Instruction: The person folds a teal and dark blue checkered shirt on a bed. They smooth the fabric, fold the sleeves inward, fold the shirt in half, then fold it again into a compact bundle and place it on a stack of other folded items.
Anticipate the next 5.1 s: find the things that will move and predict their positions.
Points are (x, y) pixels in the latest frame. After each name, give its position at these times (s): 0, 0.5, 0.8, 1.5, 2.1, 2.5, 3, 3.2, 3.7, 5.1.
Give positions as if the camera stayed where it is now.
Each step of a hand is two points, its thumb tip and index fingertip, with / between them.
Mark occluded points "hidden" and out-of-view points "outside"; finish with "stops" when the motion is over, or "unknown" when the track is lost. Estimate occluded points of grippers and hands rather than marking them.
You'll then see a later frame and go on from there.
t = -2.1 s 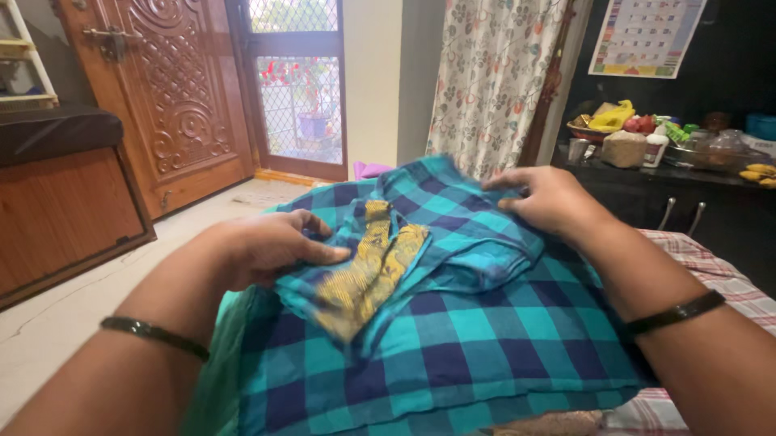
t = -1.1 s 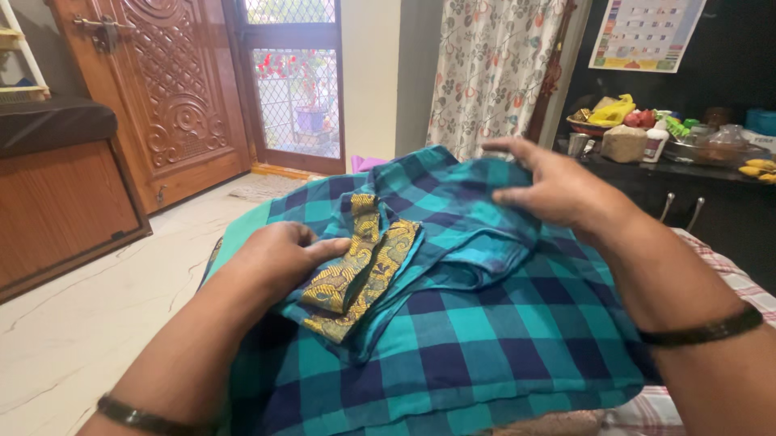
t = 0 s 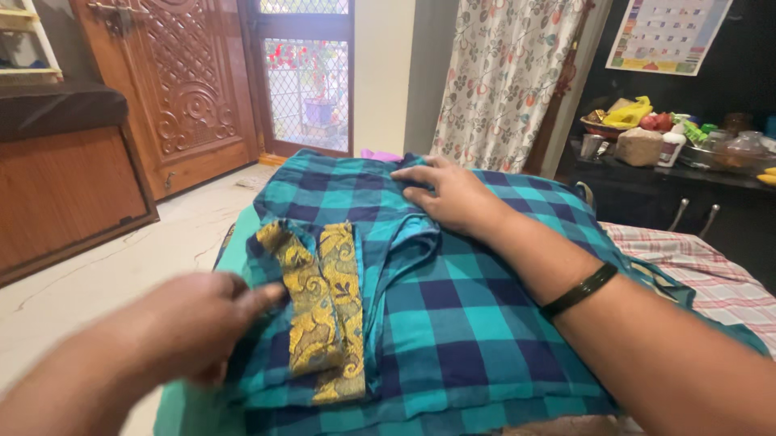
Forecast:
teal checkered blouse with gold trim: (339, 260) (357, 256) (351, 264) (340, 262) (340, 262) (364, 180) (414, 223) (414, 223) (414, 223) (406, 205)
large teal and navy checkered cloth: (455, 315) (455, 315) (455, 315) (502, 309) (478, 316) (497, 244) (561, 321) (549, 317) (559, 314) (512, 228)
left hand: (273, 288)/(245, 328) (391, 243)/(377, 204) (397, 242)/(379, 207) (177, 194)/(160, 180) (236, 259)/(255, 280) (241, 154)/(236, 147) (315, 198)/(315, 206) (303, 148)/(283, 141) (385, 141)/(366, 187) (469, 254)/(467, 214)
right hand: (404, 196)/(393, 174) (414, 191)/(423, 160) (489, 198)/(483, 186) (559, 218)/(578, 220) (584, 249)/(590, 260) (680, 141)/(683, 128) (666, 231)/(668, 257) (669, 232)/(655, 256) (668, 236)/(675, 238) outside

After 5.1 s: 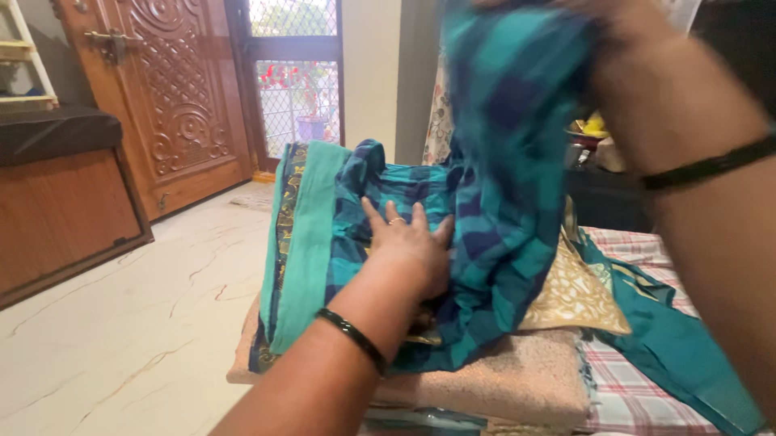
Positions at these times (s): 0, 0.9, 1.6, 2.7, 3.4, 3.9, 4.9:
teal checkered blouse with gold trim: (394, 206) (393, 290) (404, 328) (383, 338) stops
large teal and navy checkered cloth: (485, 218) (393, 212) (370, 234) (386, 247) (377, 255) (387, 256) (386, 277)
left hand: (452, 251)/(450, 215) (361, 145)/(347, 133) (316, 207)/(307, 212) (426, 245)/(361, 202) (468, 206)/(421, 172) (482, 258)/(438, 209) (457, 230)/(410, 197)
right hand: outside (478, 263)/(469, 186) (462, 326)/(415, 248) (433, 170)/(417, 175) (456, 163)/(450, 168) (439, 144)/(442, 159) (390, 169)/(411, 173)

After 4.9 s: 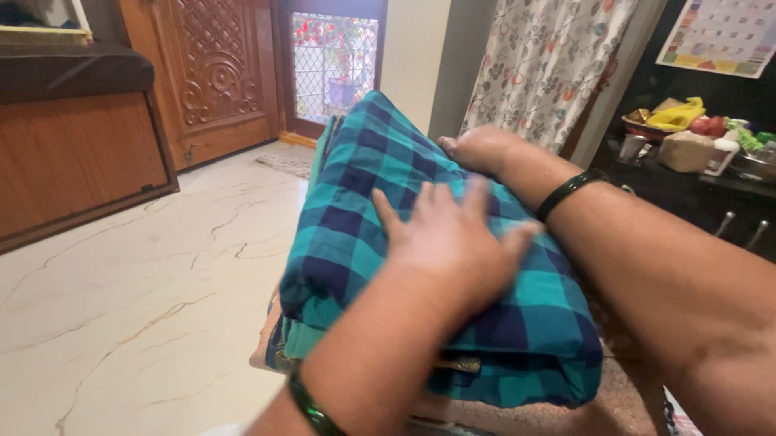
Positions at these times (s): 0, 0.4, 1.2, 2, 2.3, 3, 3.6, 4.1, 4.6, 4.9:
teal checkered blouse with gold trim: (457, 363) (457, 363) (457, 363) (457, 363) (457, 363) (457, 363) (457, 363) (500, 310) hidden hidden
large teal and navy checkered cloth: (424, 260) (445, 257) (439, 255) (434, 256) (437, 252) (439, 236) (432, 244) (480, 184) (654, 71) (513, 226)
left hand: (529, 224)/(471, 178) (371, 163)/(319, 151) (330, 177)/(319, 192) (330, 185)/(316, 198) (326, 193)/(315, 193) (329, 183)/(312, 188) (325, 177)/(299, 184) (361, 105)/(323, 67) (331, 104)/(421, 118) (345, 137)/(411, 155)
right hand: (438, 141)/(458, 148) (439, 132)/(456, 136) (432, 98)/(437, 102) (466, 155)/(472, 175) (461, 168)/(445, 148) (440, 408)/(401, 313) (550, 153)/(509, 184) (586, 153)/(549, 153) (670, 151)/(573, 65) (554, 341)/(486, 264)

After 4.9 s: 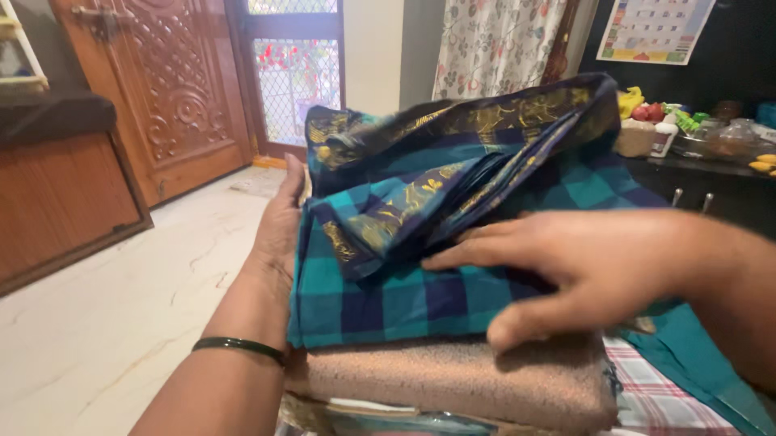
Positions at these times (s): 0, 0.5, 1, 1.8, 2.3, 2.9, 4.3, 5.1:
large teal and navy checkered cloth: (455, 224) (461, 236) (458, 235) (478, 272) (481, 266) (469, 250) (498, 269) (517, 263)
left hand: (294, 159)/(360, 170) (331, 169)/(364, 175) (318, 157)/(362, 161) (346, 172)/(379, 188) (341, 161)/(376, 183) (328, 149)/(373, 165) (434, 164)/(381, 162) (425, 167)/(389, 166)
right hand: (496, 325)/(431, 262) (443, 140)/(420, 89) (391, 158)/(386, 69) (417, 242)/(410, 209) (413, 249)/(397, 206) (365, 152)/(373, 119) (544, 80)/(524, 126) (542, 169)/(553, 193)

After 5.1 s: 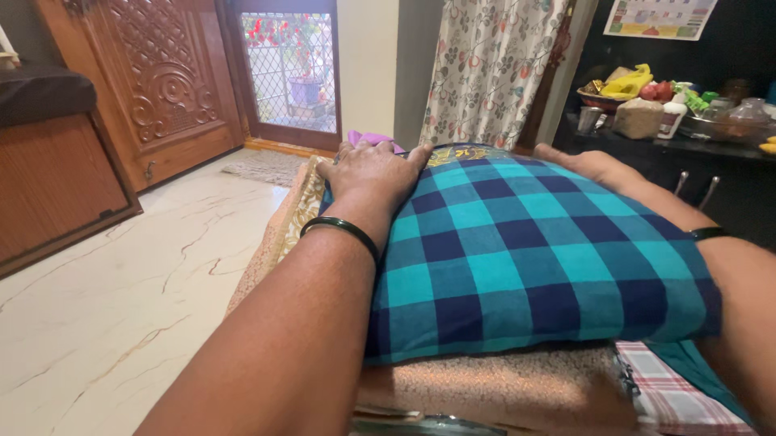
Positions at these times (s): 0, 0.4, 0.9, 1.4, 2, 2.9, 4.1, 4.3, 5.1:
large teal and navy checkered cloth: (521, 248) (520, 238) (495, 257) (500, 255) (498, 243) (499, 238) (507, 241) (489, 230) (491, 256)
left hand: (429, 148)/(390, 146) (425, 155)/(391, 153) (415, 151)/(384, 145) (415, 149)/(387, 146) (413, 150)/(383, 147) (411, 153)/(380, 152) (412, 153)/(380, 151) (410, 152)/(379, 151) (404, 145)/(380, 148)
right hand: (549, 150)/(558, 175) (519, 100)/(516, 93) (474, 160)/(483, 175) (515, 166)/(522, 182) (465, 179)/(456, 153) (517, 148)/(515, 122) (495, 364)/(420, 304) (510, 327)/(428, 289) (532, 171)/(522, 164)

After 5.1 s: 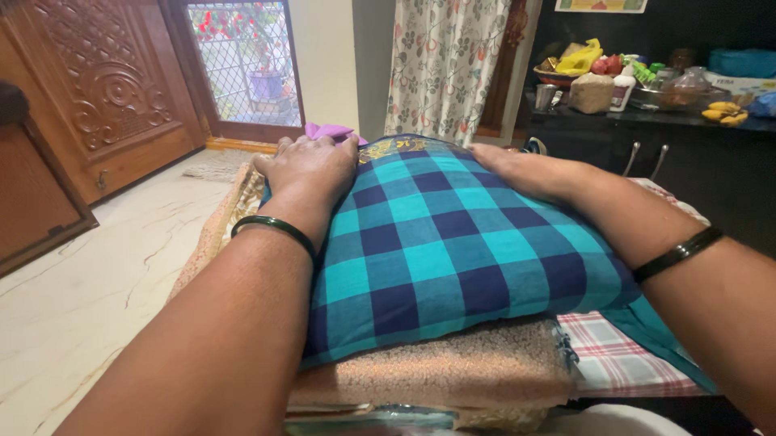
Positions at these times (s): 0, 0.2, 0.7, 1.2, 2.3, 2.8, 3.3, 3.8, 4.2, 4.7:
large teal and navy checkered cloth: (449, 242) (444, 239) (435, 234) (436, 232) (425, 238) (396, 229) (396, 208) (409, 199) (406, 173) (404, 205)
left hand: (350, 139)/(329, 144) (347, 145)/(330, 145) (346, 145)/(325, 148) (344, 144)/(325, 144) (347, 152)/(312, 119) (280, 201)/(265, 247) (309, 195)/(331, 201) (269, 187)/(286, 195) (273, 135)/(295, 142) (297, 191)/(316, 201)
right hand: (481, 155)/(474, 148) (498, 169)/(493, 160) (464, 180)/(457, 143) (494, 180)/(510, 144) (397, 219)/(393, 172) (392, 212)/(394, 161) (399, 197)/(403, 154) (471, 160)/(486, 130) (469, 228)/(463, 117) (439, 292)/(423, 251)

